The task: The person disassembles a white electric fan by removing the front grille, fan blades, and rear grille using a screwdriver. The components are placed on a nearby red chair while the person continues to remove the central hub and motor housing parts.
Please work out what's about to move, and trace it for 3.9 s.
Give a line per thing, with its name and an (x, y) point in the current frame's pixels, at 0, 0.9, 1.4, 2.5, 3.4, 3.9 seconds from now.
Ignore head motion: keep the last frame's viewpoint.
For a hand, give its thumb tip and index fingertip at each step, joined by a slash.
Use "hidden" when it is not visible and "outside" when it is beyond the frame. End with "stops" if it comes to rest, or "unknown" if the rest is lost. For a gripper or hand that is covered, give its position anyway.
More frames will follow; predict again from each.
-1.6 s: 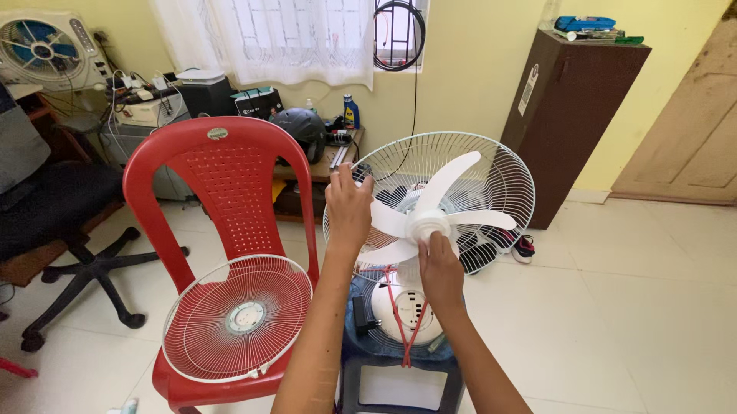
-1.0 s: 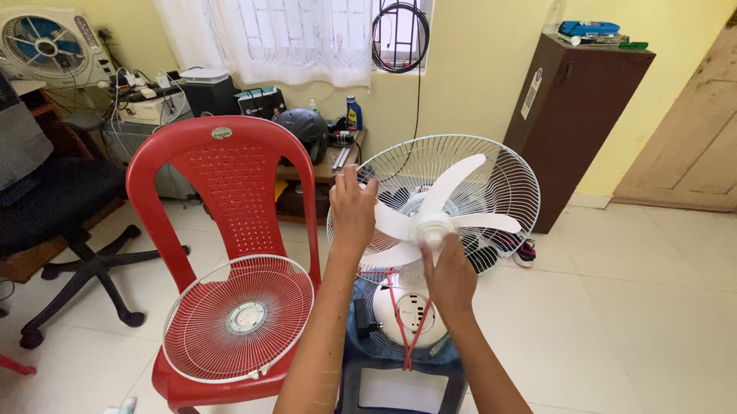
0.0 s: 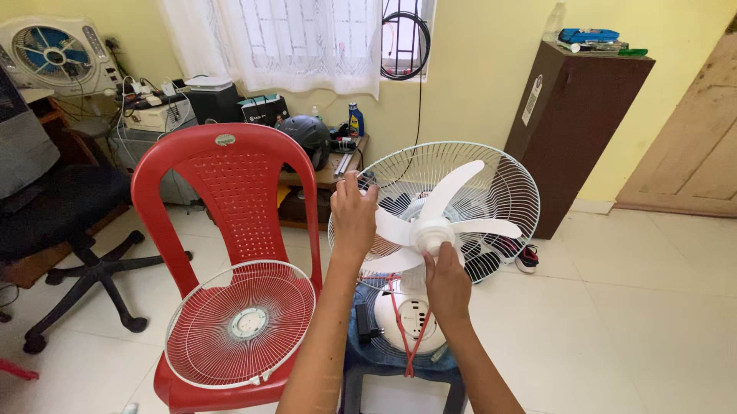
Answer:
white blade cap: (435, 241) (435, 241) (435, 241) (436, 240) (442, 252) (455, 360)
right hand: (426, 252)/(440, 246) (425, 258)/(435, 239) (430, 263)/(426, 242) (424, 257)/(433, 241) (435, 255)/(447, 246) (453, 360)/(456, 349)

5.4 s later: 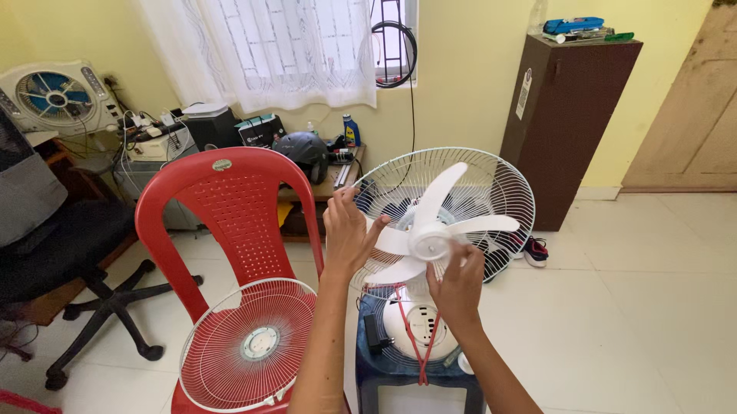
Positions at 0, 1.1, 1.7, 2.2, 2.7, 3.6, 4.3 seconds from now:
right hand: (432, 264)/(453, 236) (432, 261)/(411, 232) (419, 260)/(424, 234) (415, 261)/(435, 230) (422, 264)/(425, 227) (427, 267)/(423, 235) (429, 270)/(421, 238)

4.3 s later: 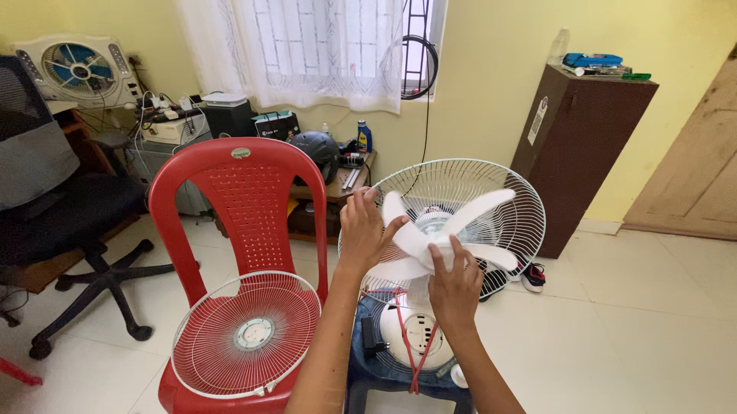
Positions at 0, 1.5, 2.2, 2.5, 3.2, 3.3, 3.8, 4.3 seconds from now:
white five-blade fan propeller: (439, 252) (438, 252) (442, 248) (441, 250) (442, 250) (442, 252) (443, 260) (422, 306)
left hand: (409, 218)/(375, 191) (409, 218)/(375, 190) (409, 217)/(375, 189) (409, 217)/(375, 189) (407, 217)/(374, 190) (407, 217)/(374, 189) (405, 214)/(374, 190) (380, 264)/(361, 241)
right hand: (436, 276)/(433, 243) (442, 272)/(426, 241) (428, 273)/(446, 236) (423, 271)/(454, 240) (432, 272)/(442, 235) (428, 273)/(448, 237) (421, 273)/(463, 249) (404, 330)/(435, 287)

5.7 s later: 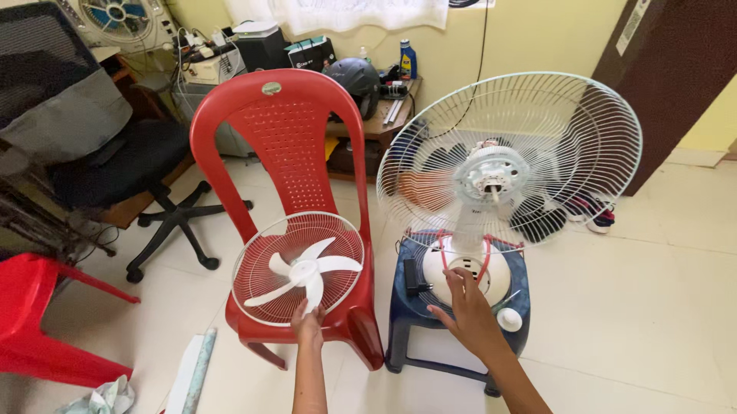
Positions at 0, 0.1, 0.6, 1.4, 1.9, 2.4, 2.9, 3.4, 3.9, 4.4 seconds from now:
left hand: (316, 302)/(307, 295) (319, 300)/(304, 294) (356, 252)/(341, 241) (391, 187)/(371, 163) (470, 120)/(473, 80) (445, 125)/(467, 86) (438, 132)/(465, 86) stops
right hand: (430, 308)/(448, 272) (434, 308)/(452, 272) (475, 297)/(499, 260) (502, 222)/(525, 186) (471, 196)/(478, 176) (468, 197)/(483, 181) (471, 199)/(478, 180) (469, 195)/(479, 175) (470, 195)/(473, 174) (476, 196)/(461, 182)

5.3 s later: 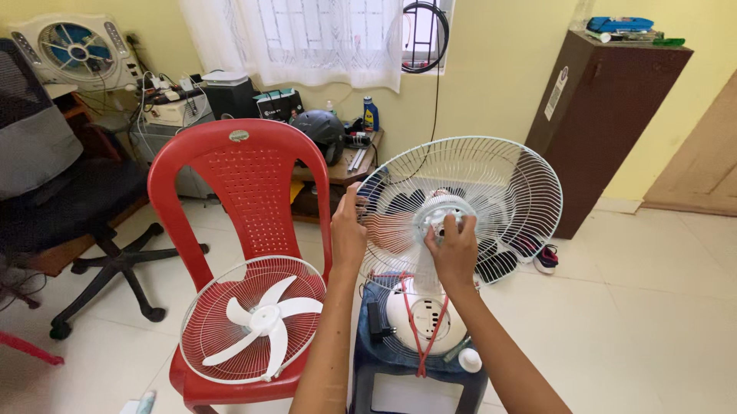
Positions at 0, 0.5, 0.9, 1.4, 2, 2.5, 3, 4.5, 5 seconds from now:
left hand: (354, 221)/(358, 185) (357, 223)/(358, 185) (358, 224)/(360, 185) (358, 224)/(361, 188) (357, 224)/(360, 190) (356, 226)/(359, 189) (354, 227)/(357, 189) (356, 243)/(349, 204) (354, 243)/(350, 206)
right hand: (430, 229)/(447, 223) (433, 236)/(439, 221) (437, 240)/(470, 225) (434, 232)/(453, 224) stops

